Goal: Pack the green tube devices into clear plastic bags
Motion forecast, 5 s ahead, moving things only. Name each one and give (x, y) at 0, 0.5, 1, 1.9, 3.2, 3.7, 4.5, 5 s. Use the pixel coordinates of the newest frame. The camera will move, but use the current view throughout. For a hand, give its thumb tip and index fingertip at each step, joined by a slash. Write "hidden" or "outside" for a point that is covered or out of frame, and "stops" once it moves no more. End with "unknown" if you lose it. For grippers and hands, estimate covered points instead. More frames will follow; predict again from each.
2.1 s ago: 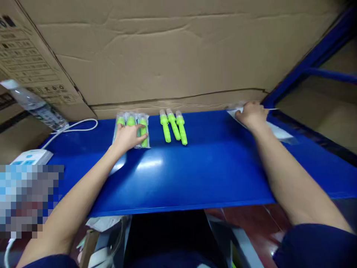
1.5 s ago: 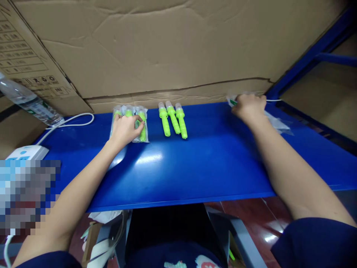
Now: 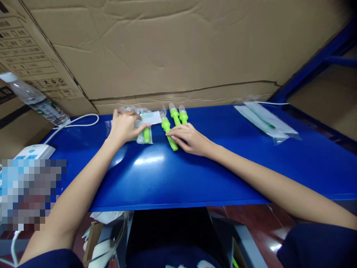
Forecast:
green tube device with clear cap: (168, 131) (163, 141) (161, 151) (163, 136) (167, 129) (167, 126) (153, 133) (150, 134)
clear plastic bag with white insert: (138, 121) (137, 121) (135, 126) (133, 127) (139, 131) (134, 129) (146, 133) (146, 132)
left hand: (147, 124)/(143, 120) (148, 125)/(143, 114) (151, 130)/(144, 117) (151, 129)/(147, 114) (161, 135)/(162, 127) (157, 129)/(156, 124) (160, 140)/(162, 127) (159, 139)/(163, 128)
right hand: (173, 139)/(165, 136) (172, 144)/(160, 137) (169, 148)/(165, 136) (172, 141)/(170, 130) (174, 137)/(177, 124) (185, 128)/(182, 122) (174, 138)/(176, 131) (176, 135)/(171, 133)

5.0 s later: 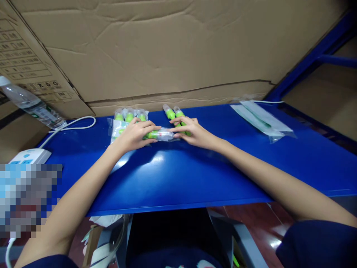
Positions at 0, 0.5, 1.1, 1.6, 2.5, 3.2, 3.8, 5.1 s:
green tube device with clear cap: (147, 136) (145, 138) (146, 137) (146, 131) (169, 159) (172, 164) (177, 163) (177, 165)
clear plastic bag with white insert: (144, 134) (146, 138) (148, 137) (146, 131) (167, 163) (172, 168) (179, 167) (178, 169)
left hand: (157, 141)/(161, 129) (163, 146)/(169, 138) (161, 144)/(166, 125) (159, 135)/(148, 128) (172, 137)/(168, 143) (164, 134)/(166, 127) (165, 130)/(164, 127) (170, 129)/(167, 138)
right hand: (173, 137)/(168, 134) (172, 140)/(178, 138) (174, 134)/(175, 122) (178, 121)/(178, 120) (170, 128)/(172, 131) (171, 133)/(166, 126) (173, 130)/(169, 126) (172, 131)/(176, 135)

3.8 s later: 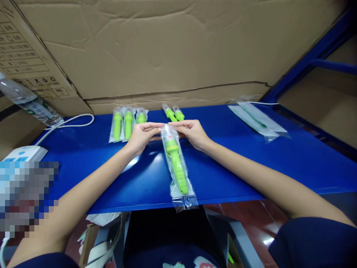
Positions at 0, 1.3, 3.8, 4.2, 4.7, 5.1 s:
green tube device with clear cap: (176, 162) (175, 163) (155, 126) (153, 128) stops
clear plastic bag with white insert: (177, 165) (176, 167) (154, 127) (153, 130) stops
left hand: (163, 129)/(163, 126) (169, 127)/(165, 136) unknown
right hand: (171, 128)/(168, 125) (171, 129)/(174, 134) (157, 108)/(158, 107) (167, 107)/(165, 106) (171, 126)/(172, 119) (175, 127)/(175, 118)

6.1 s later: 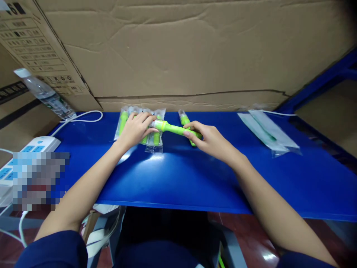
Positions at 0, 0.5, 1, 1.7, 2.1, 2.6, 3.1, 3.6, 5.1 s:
green tube device with clear cap: (174, 130) (167, 128) (170, 129) (174, 128) (167, 132) (168, 136) (168, 136) (168, 136) (168, 148)
clear plastic bag with white insert: (266, 131) (266, 131) (266, 131) (266, 131) (266, 131) (261, 127) (214, 105) (158, 131) (138, 122)
left hand: (158, 130)/(155, 119) (156, 130)/(153, 120) (159, 133)/(155, 123) (154, 130)/(156, 123) (155, 132)/(157, 127) (154, 131)/(156, 128) (152, 128)/(155, 127) (157, 136)/(165, 136) (152, 125)/(156, 126)
right hand: (184, 133)/(182, 131) (182, 133)/(180, 133) (185, 128)/(182, 129) (182, 132)/(186, 130) (176, 134)/(179, 131) (255, 130)/(267, 130) (218, 114)/(214, 109) (180, 131)/(176, 123) (179, 142)/(165, 137)

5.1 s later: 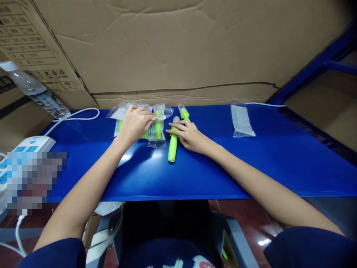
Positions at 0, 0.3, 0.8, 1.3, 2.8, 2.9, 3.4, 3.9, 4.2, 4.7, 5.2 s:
green tube device with clear cap: (173, 139) (174, 140) (184, 114) (204, 111) (199, 112) (204, 114) (210, 118) (209, 122) (206, 119) (203, 117) (203, 121)
clear plastic bag with white insert: (139, 115) (131, 124) (131, 125) (134, 124) (134, 118) (136, 120) (138, 119) (137, 121) (138, 118) (138, 116) (143, 124)
left hand: (154, 119)/(157, 120) (157, 133)/(154, 123) (151, 130)/(150, 112) (149, 127)/(151, 112) (145, 127)/(146, 111) (147, 128)/(147, 112) (149, 126)/(148, 108) (148, 125)/(147, 108) (149, 127)/(149, 109) (154, 130)/(150, 106) (156, 133)/(161, 113)
right hand: (180, 135)/(167, 131) (177, 140)/(169, 136) (184, 122)/(183, 109) (201, 118)/(202, 109) (203, 128)/(204, 117) (206, 127)/(207, 117) (208, 127)/(211, 118) (207, 129)/(208, 121) (205, 131)/(204, 123) (200, 131)/(200, 125) (201, 128)/(201, 122)

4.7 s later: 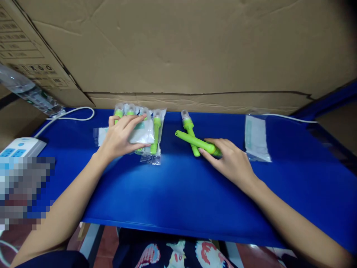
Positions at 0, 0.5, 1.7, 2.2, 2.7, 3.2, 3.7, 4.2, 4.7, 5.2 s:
green tube device with clear cap: (205, 146) (204, 141) (215, 138) (213, 140) (197, 150) (205, 146) (189, 146) (190, 144) (187, 148) (185, 139)
clear plastic bag with white insert: (126, 134) (132, 140) (133, 141) (131, 142) (127, 136) (130, 134) (137, 137) (151, 132) (148, 133) (158, 139)
left hand: (148, 144)/(145, 116) (150, 148)/(157, 126) (162, 156)/(163, 131) (165, 155)/(163, 130) (165, 149)/(168, 129) (165, 146)/(165, 125) (172, 153)/(175, 133) (168, 137)/(184, 127) (166, 142)/(178, 136) (158, 138)/(173, 129)
right hand: (202, 150)/(203, 142) (203, 147)/(204, 138) (212, 144)/(213, 134) (210, 147)/(209, 134) (200, 159)/(200, 145) (203, 152)/(205, 142) (184, 158)/(189, 136) (181, 151)/(198, 142) (183, 159)/(192, 130) (204, 150)/(206, 136)

